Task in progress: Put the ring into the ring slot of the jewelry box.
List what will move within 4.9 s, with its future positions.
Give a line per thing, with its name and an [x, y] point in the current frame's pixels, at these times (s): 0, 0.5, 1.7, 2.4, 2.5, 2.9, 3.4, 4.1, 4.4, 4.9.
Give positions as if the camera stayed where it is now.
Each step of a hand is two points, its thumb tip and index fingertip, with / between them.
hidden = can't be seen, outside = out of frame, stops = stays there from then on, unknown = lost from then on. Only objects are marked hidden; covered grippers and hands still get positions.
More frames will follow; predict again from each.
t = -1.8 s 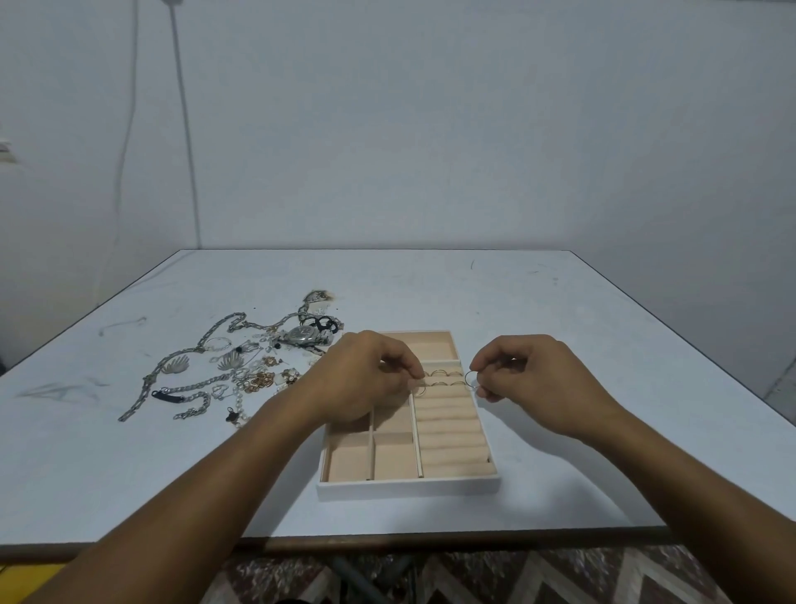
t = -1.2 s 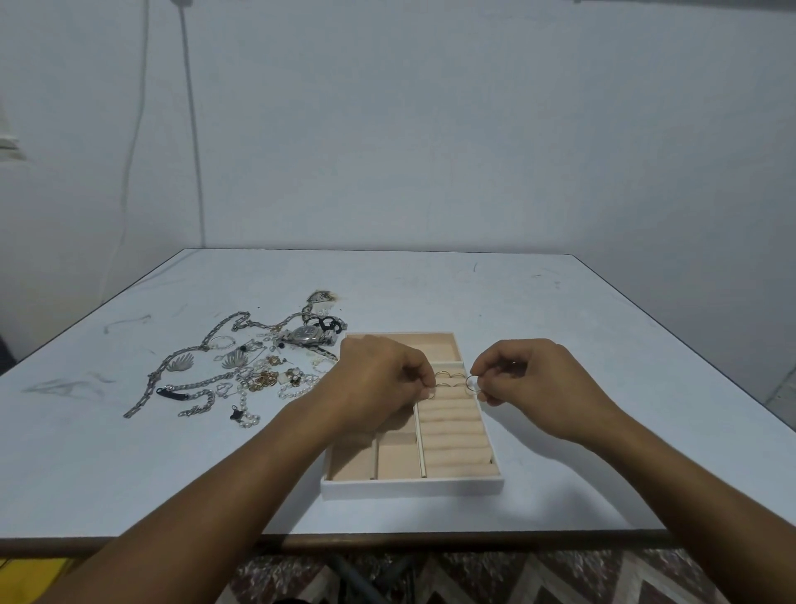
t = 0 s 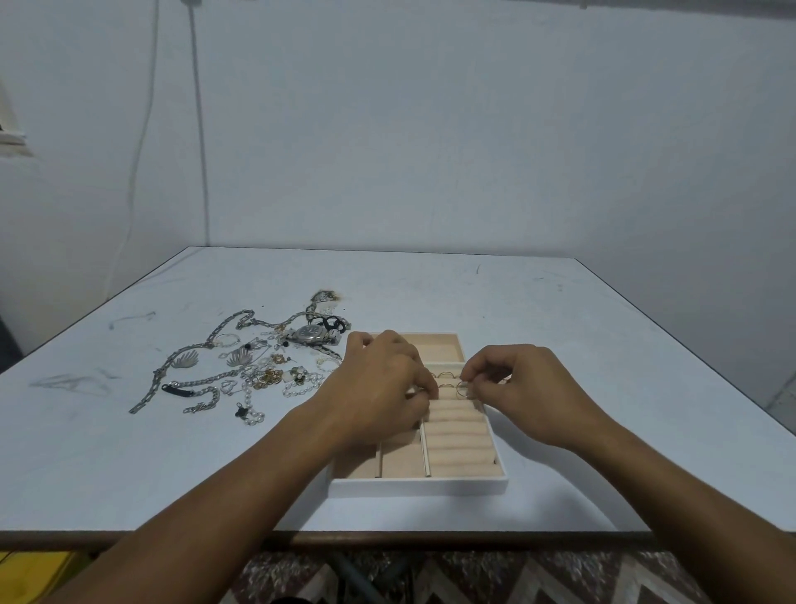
thin silver ring: [463, 390] [445, 394] [444, 396] hidden hidden hidden hidden hidden [448, 398] [448, 398]
thin silver ring: hidden hidden hidden hidden [499, 388] [499, 388] [496, 382] [492, 371] [445, 355] [420, 372]
thin silver ring: hidden hidden hidden hidden hidden [551, 377] [553, 377] [550, 366] [508, 361] [472, 377]
left hand: [431, 382]/[445, 383] [424, 380]/[434, 379] [426, 382]/[437, 383] [460, 373]/[473, 374] [482, 370]/[490, 372] [499, 390]/[490, 379] [495, 393]/[486, 377] [500, 353]/[485, 352] [445, 343]/[443, 346] [412, 363]/[421, 365]
right hand: [478, 381]/[463, 385] [460, 383]/[450, 393] [448, 383]/[443, 386] [506, 367]/[496, 370] [534, 361]/[524, 363] [565, 374]/[563, 373] [552, 377]/[553, 379] [557, 365]/[560, 367] [527, 358]/[515, 361] [477, 369]/[469, 374]

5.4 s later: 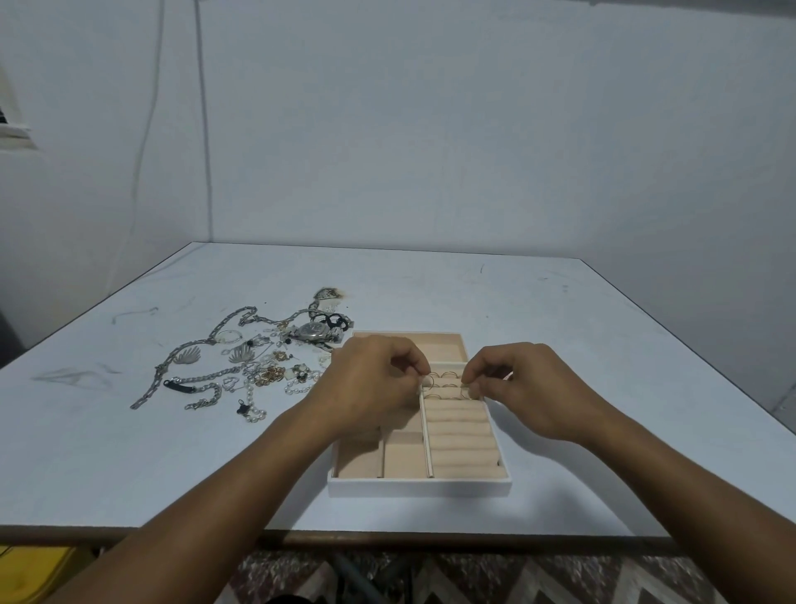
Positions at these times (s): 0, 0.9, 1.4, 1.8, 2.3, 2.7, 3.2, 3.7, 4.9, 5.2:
thin silver ring: [427, 381] [432, 389] [432, 391] [437, 404] [436, 408] hidden hidden hidden [437, 408] [437, 408]
thin silver ring: [519, 386] [519, 386] [519, 386] [519, 386] [519, 386] [519, 386] [514, 386] [510, 386] [431, 370] [438, 380]
thin silver ring: [556, 399] [556, 399] [556, 399] [556, 399] [556, 399] [556, 399] [556, 399] [554, 400] [499, 381] [486, 383]
left hand: [417, 370]/[431, 374] [422, 372]/[436, 380] [424, 377]/[435, 384] [434, 391]/[443, 392] [422, 393]/[449, 398] [441, 367]/[457, 365] [512, 376]/[501, 370] [509, 378]/[498, 365] [434, 355]/[436, 359] [444, 370]/[440, 375]
right hand: [477, 382]/[466, 387] [476, 390]/[453, 388] [492, 385]/[467, 383] [506, 383]/[483, 381] [513, 386]/[491, 387] [548, 372]/[532, 371] [568, 395]/[558, 393] [555, 397]/[561, 400] [512, 375]/[500, 377] [498, 377]/[486, 378]

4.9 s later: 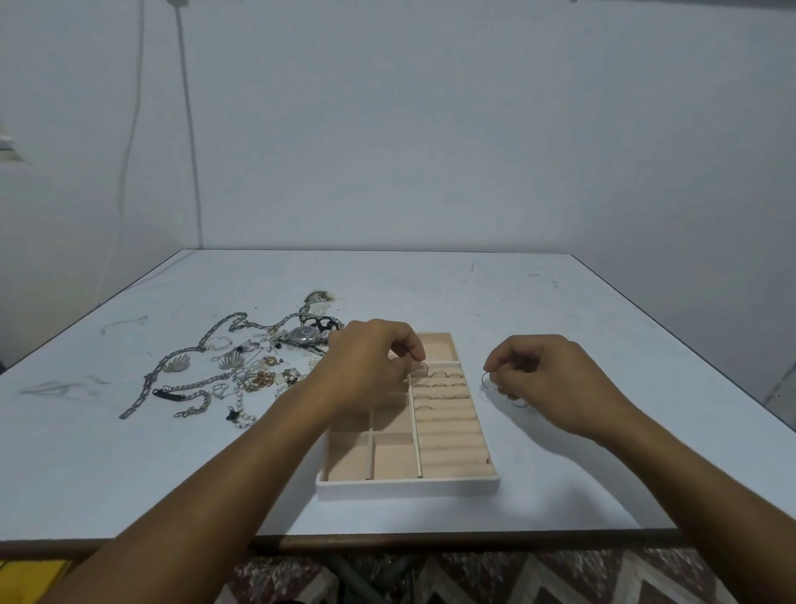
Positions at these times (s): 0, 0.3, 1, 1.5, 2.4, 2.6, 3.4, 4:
thin silver ring: [418, 370] [426, 380] [442, 400] [443, 404] stops
thin silver ring: [488, 379] [474, 381] [471, 387] [472, 389] [463, 395] [462, 403] [461, 406] hidden
left hand: [422, 355]/[423, 359] [432, 370]/[428, 375] [446, 385]/[449, 388] [445, 387]/[450, 390] [420, 385]/[446, 377] [415, 387]/[437, 375] [427, 378]/[446, 370] [512, 374]/[516, 367]
right hand: [500, 373]/[487, 375] [486, 375]/[473, 376] [490, 379]/[469, 380] [491, 384]/[469, 384] [476, 386]/[461, 390] [472, 392]/[460, 400] [480, 405]/[452, 402] [558, 378]/[544, 373]

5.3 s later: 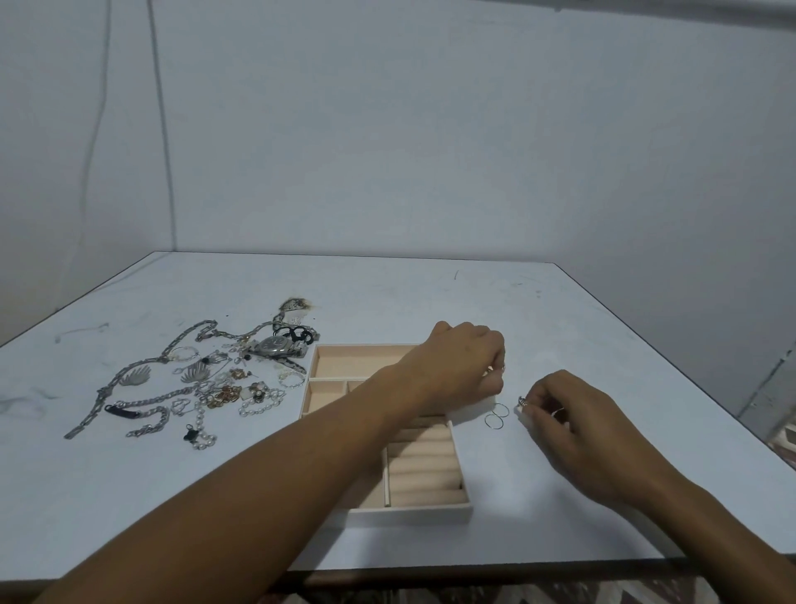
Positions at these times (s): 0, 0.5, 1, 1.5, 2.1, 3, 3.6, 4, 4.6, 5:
wide patterned silver ring: [495, 374] [454, 385] [405, 398] [394, 414] [398, 425] [402, 433] [401, 437] stops
ornate silver ring: [521, 406] [504, 399] [460, 398] [448, 406] [444, 411] [444, 413] [444, 412] [443, 411] [442, 413] [439, 417]
left hand: [499, 367]/[494, 361] [472, 350]/[463, 354] [413, 377]/[416, 385] [394, 397]/[411, 400] [403, 424]/[408, 416] [410, 433]/[407, 426] [402, 432]/[403, 423] [404, 431]/[410, 424] [407, 424]/[413, 420] [410, 430]/[412, 422]
right hand: [525, 406]/[535, 422] [512, 399]/[517, 414] [472, 393]/[471, 402] [456, 399]/[440, 399] [447, 407]/[441, 411] [445, 414]/[439, 410] stops

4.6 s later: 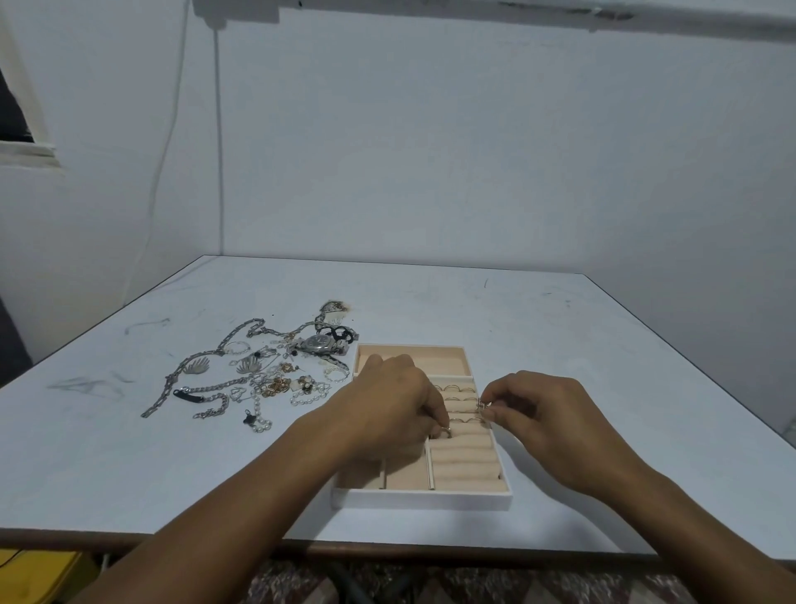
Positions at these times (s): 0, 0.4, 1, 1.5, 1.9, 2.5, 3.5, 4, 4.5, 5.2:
ornate silver ring: [481, 408] [480, 412] [479, 415] [485, 418] [481, 422] [477, 425] stops
left hand: [448, 417]/[454, 414] [452, 423]/[453, 416] [454, 418]/[457, 412] [442, 408]/[459, 412] [455, 416]/[457, 405] [425, 384]/[436, 382] [440, 392]/[448, 391] [447, 390]/[455, 389] [490, 385]/[501, 386] [533, 413]/[516, 402]
right hand: [486, 407]/[477, 405] [483, 410]/[477, 408] [480, 414]/[475, 411] [485, 414]/[480, 412] [482, 415]/[476, 412] [479, 420]/[468, 417] [475, 424]/[466, 422] [477, 427]/[471, 427] [553, 392]/[543, 386] [536, 407]/[526, 403]

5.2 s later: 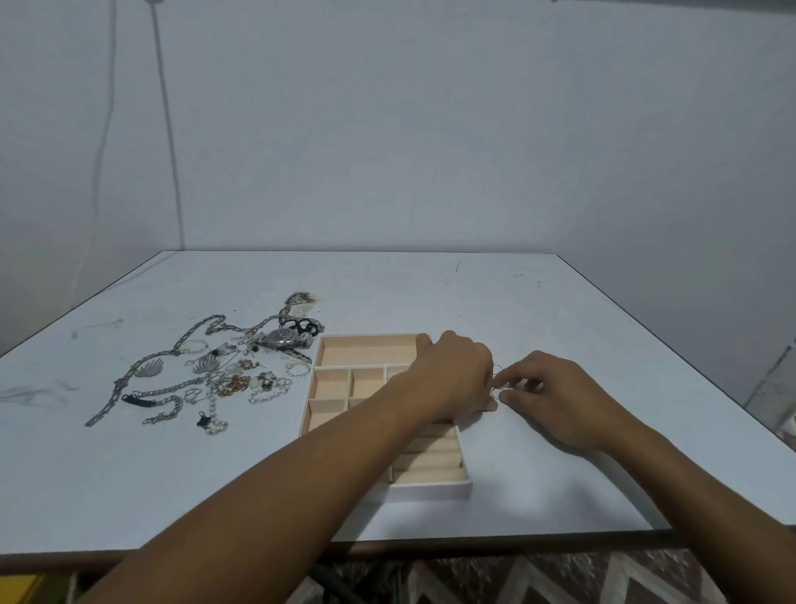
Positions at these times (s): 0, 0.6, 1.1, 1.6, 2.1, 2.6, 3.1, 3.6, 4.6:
thin silver ring: hidden hidden hidden [473, 377] [402, 406] [404, 430] [403, 434] stops
thin silver ring: [498, 395] [503, 393] [504, 393] [498, 403] [448, 412] [449, 421] [444, 426] [439, 430] [434, 435]
left hand: [499, 397]/[483, 387] [489, 400]/[476, 386] [483, 395]/[471, 379] [481, 357]/[470, 357] [407, 389]/[398, 394] [414, 412]/[403, 410] [404, 416]/[416, 415] [406, 423]/[421, 416] [376, 414]/[400, 400]
right hand: [501, 390]/[491, 387] [502, 390]/[517, 391] [504, 392]/[521, 399] [495, 398]/[502, 405] [448, 397]/[441, 399] [450, 409]/[443, 409] [446, 416]/[447, 419] [441, 415]/[443, 422] [442, 428]/[428, 426]

